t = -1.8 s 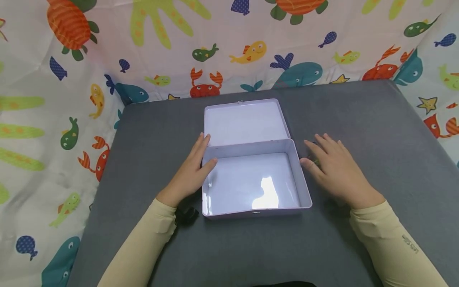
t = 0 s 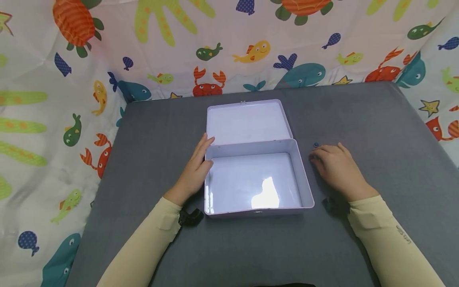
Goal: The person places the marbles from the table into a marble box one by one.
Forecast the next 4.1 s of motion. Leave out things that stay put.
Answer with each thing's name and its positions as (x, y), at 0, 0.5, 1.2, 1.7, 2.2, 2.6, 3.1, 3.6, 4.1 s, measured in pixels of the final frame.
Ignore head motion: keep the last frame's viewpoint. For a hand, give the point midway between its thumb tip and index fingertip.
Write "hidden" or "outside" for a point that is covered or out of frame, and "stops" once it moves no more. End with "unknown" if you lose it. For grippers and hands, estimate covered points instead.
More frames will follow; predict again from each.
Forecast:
orange glass marble: hidden (316, 154) (305, 137) (288, 129) (277, 122) (256, 123) (229, 130) (218, 149) (215, 164)
right hand: (312, 159) (317, 153) (305, 141) (288, 130) (278, 123) (257, 127) (232, 133) (221, 149) (218, 165)

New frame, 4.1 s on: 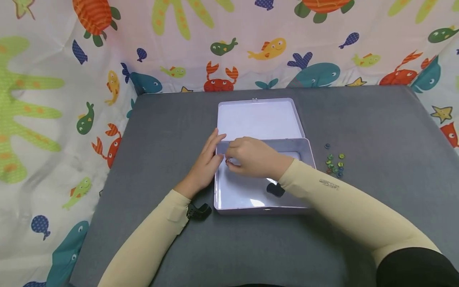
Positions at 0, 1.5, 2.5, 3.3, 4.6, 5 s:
orange glass marble: (227, 160) (227, 164) (263, 182) stops
right hand: (230, 161) (230, 166) (236, 152) (250, 132) (329, 115) (331, 128)

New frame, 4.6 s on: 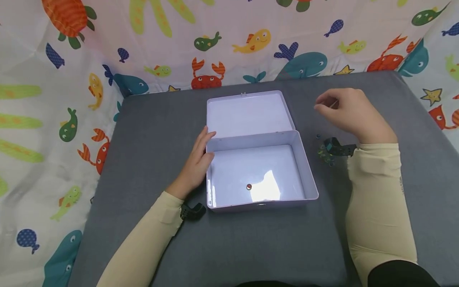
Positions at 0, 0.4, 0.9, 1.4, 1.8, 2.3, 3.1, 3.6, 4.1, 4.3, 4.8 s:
blue glass marble: (318, 136) (318, 136) (318, 136) (318, 135) (317, 133) (317, 126) (316, 107) (315, 94) (302, 88) (298, 85) (272, 92)
right hand: (316, 106) (320, 119) (321, 133) (319, 136) (318, 133) (318, 124) (320, 107) (316, 96) (303, 87) (300, 84) (275, 93)

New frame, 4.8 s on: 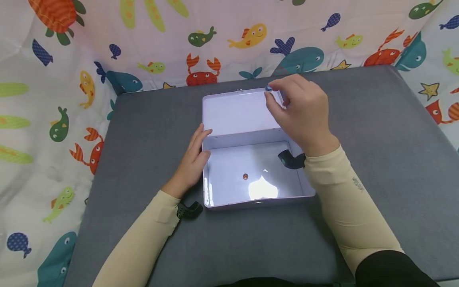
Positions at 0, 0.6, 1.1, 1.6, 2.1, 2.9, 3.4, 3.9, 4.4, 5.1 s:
blue glass marble: (268, 88) (241, 116) (231, 135) (226, 151) (225, 158) (226, 162) (237, 170) (251, 180) stops
right hand: (271, 90) (244, 117) (234, 137) (230, 151) (229, 159) (230, 163) (228, 160) (228, 150) (231, 146) (234, 137)

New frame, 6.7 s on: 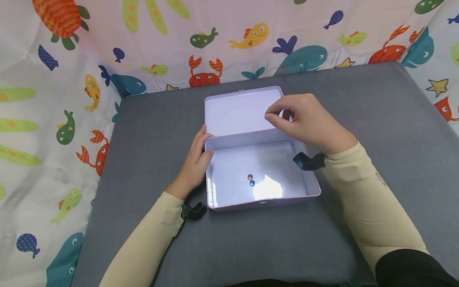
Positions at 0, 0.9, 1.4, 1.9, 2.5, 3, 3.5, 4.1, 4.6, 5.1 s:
yellow-green glass marble: (334, 141) (334, 141) (334, 141) (334, 141) (335, 138) (334, 130) (332, 112) (321, 99) (308, 91) (295, 84)
right hand: (269, 119) (315, 118) (337, 127) (337, 135) (334, 135) (334, 127) (336, 111) (324, 98) (311, 90) (295, 84)

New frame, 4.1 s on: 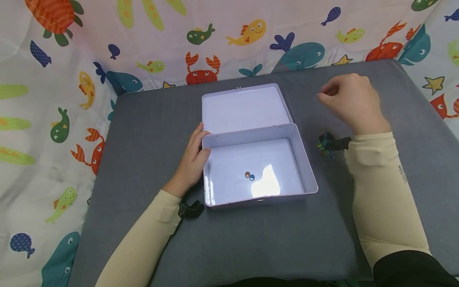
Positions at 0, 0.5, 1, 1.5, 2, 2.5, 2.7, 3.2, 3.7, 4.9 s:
yellow-green glass marble: (318, 96) (305, 88) (292, 82) (263, 99) (241, 122) (233, 139) (230, 147) (229, 156) (229, 158) (244, 165)
right hand: (322, 95) (309, 87) (293, 81) (265, 99) (243, 123) (235, 141) (233, 147) (232, 157) (233, 160) (230, 155)

